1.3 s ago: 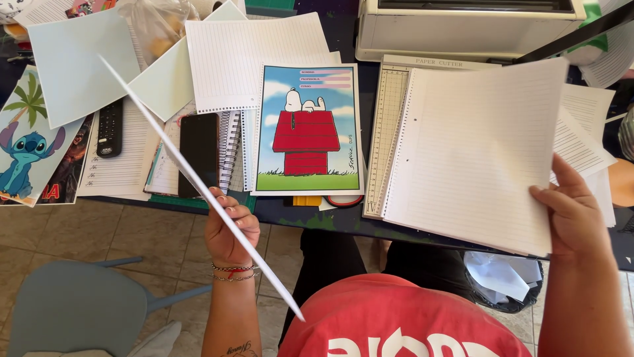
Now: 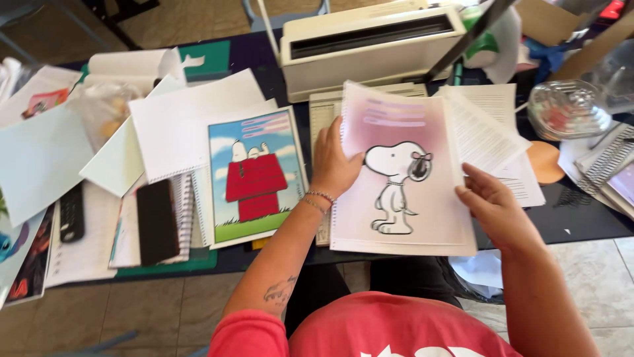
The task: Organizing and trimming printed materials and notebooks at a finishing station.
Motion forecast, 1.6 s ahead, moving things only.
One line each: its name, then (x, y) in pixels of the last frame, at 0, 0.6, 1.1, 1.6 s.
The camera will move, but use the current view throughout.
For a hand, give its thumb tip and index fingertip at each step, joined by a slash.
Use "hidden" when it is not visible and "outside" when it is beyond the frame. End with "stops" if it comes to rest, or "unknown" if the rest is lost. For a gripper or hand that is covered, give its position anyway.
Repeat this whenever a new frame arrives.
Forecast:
pink Snoopy cover with pages: (401, 171) (402, 176) (402, 166) (427, 89)
left hand: (362, 154)/(340, 119) (367, 180)/(346, 147) (354, 170)/(329, 139) (335, 131)/(331, 113)
right hand: (460, 189)/(462, 166) (459, 185)/(461, 160) (455, 185)/(451, 155) (469, 144)/(472, 114)

